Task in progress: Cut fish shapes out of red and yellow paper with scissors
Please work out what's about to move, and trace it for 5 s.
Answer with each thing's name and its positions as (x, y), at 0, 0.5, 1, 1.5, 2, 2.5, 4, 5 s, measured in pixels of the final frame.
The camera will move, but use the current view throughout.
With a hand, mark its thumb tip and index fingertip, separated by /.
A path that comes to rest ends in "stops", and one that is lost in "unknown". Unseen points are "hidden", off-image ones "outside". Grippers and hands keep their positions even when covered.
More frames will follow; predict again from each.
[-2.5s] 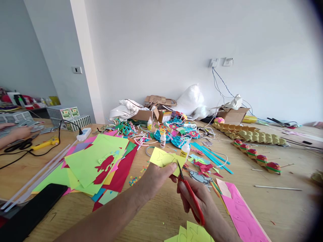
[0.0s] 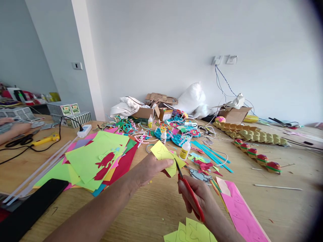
yellow paper piece with fish drawing: (167, 157) (166, 157) (165, 157) (166, 157) (169, 158) (172, 162) (174, 163) (169, 162)

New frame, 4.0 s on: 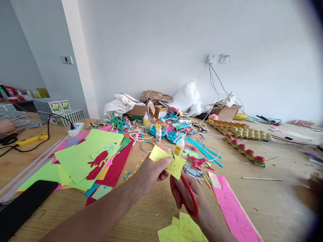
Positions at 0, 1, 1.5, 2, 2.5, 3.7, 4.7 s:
red-handled scissors: (185, 183) (181, 182) (180, 183) (179, 183) (179, 183) (178, 184) (180, 182)
yellow paper piece with fish drawing: (168, 160) (163, 159) (160, 160) stops
left hand: (173, 158)/(169, 164) (169, 159)/(167, 160) (166, 160)/(164, 162) (166, 162)/(163, 164) (165, 163)/(163, 164) (165, 164)/(161, 165) (167, 160)/(165, 159)

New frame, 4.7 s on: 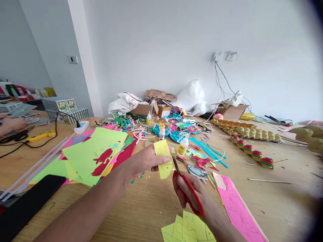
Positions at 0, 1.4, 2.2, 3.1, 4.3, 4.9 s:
left hand: (172, 159)/(169, 157) (170, 161)/(166, 159) (166, 163)/(163, 164) (167, 162)/(167, 161) (174, 160)/(170, 162) (176, 160)/(171, 162)
right hand: (173, 175)/(177, 193) (172, 178)/(178, 195) (168, 180)/(181, 194) (170, 179)/(176, 195) stops

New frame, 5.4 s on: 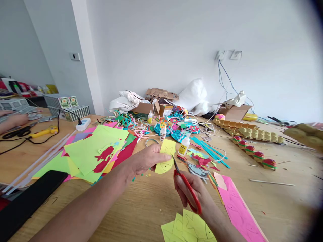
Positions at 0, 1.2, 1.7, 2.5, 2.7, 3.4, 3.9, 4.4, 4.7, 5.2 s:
yellow paper piece with fish drawing: (166, 156) (166, 157) (165, 157) (163, 159) (162, 159) (161, 159) (162, 159) (166, 156) (170, 158) (173, 161)
left hand: (177, 160)/(171, 160) (176, 161)/(171, 163) (173, 158)/(169, 162) (170, 162)/(167, 166) (169, 163)/(167, 164) (168, 164)/(167, 166) (170, 161)/(170, 162) (174, 154)/(175, 153) (176, 155)/(178, 151) (179, 159)/(178, 155)

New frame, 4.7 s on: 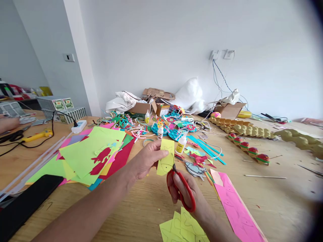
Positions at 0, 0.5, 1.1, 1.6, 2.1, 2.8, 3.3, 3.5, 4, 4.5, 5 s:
red-handled scissors: (180, 179) (183, 179) (185, 181) (187, 182) (187, 183) (187, 184) (187, 185) (186, 185) (187, 185) (186, 184) (186, 181)
yellow paper piece with fish drawing: (166, 157) (169, 160) (173, 162) (175, 163) (175, 163) (175, 164) (174, 164) (174, 164) (174, 166) stops
left hand: (172, 154)/(174, 150) (175, 157)/(174, 154) (178, 157)/(176, 153) (180, 158)/(176, 157) (176, 157)/(174, 159) (176, 157)/(174, 159) (175, 154)/(173, 159) (175, 156)/(174, 160) (176, 157)/(174, 163) (177, 159)/(174, 164) (178, 159)/(175, 161)
right hand: (171, 172)/(170, 187) (173, 171)/(171, 188) (172, 171)/(171, 185) (173, 171)/(172, 185) (174, 171)/(170, 185) (173, 173)/(174, 187) (172, 173)/(167, 183) (173, 172)/(166, 182) (171, 173)/(168, 185) (171, 173)/(168, 185) (172, 169)/(170, 182)

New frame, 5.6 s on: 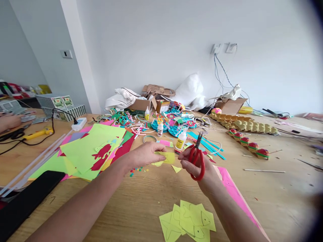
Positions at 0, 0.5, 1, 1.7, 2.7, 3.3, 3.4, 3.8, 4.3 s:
red-handled scissors: (196, 155) (202, 154) (196, 158) (177, 172) (179, 171) (182, 170) stops
yellow paper piece with fish drawing: (167, 158) (175, 151) (166, 145) (163, 142) (165, 144) (165, 143) stops
left hand: (165, 158)/(166, 160) (172, 144)/(168, 142) (171, 149)/(171, 152) (169, 144)/(172, 145) (173, 146)/(175, 147) stops
right hand: (180, 160)/(183, 157) (184, 155)/(189, 154) (183, 155)/(185, 164) (169, 164)/(169, 181) (170, 163)/(171, 179) (171, 163)/(175, 180) (172, 163)/(175, 181) stops

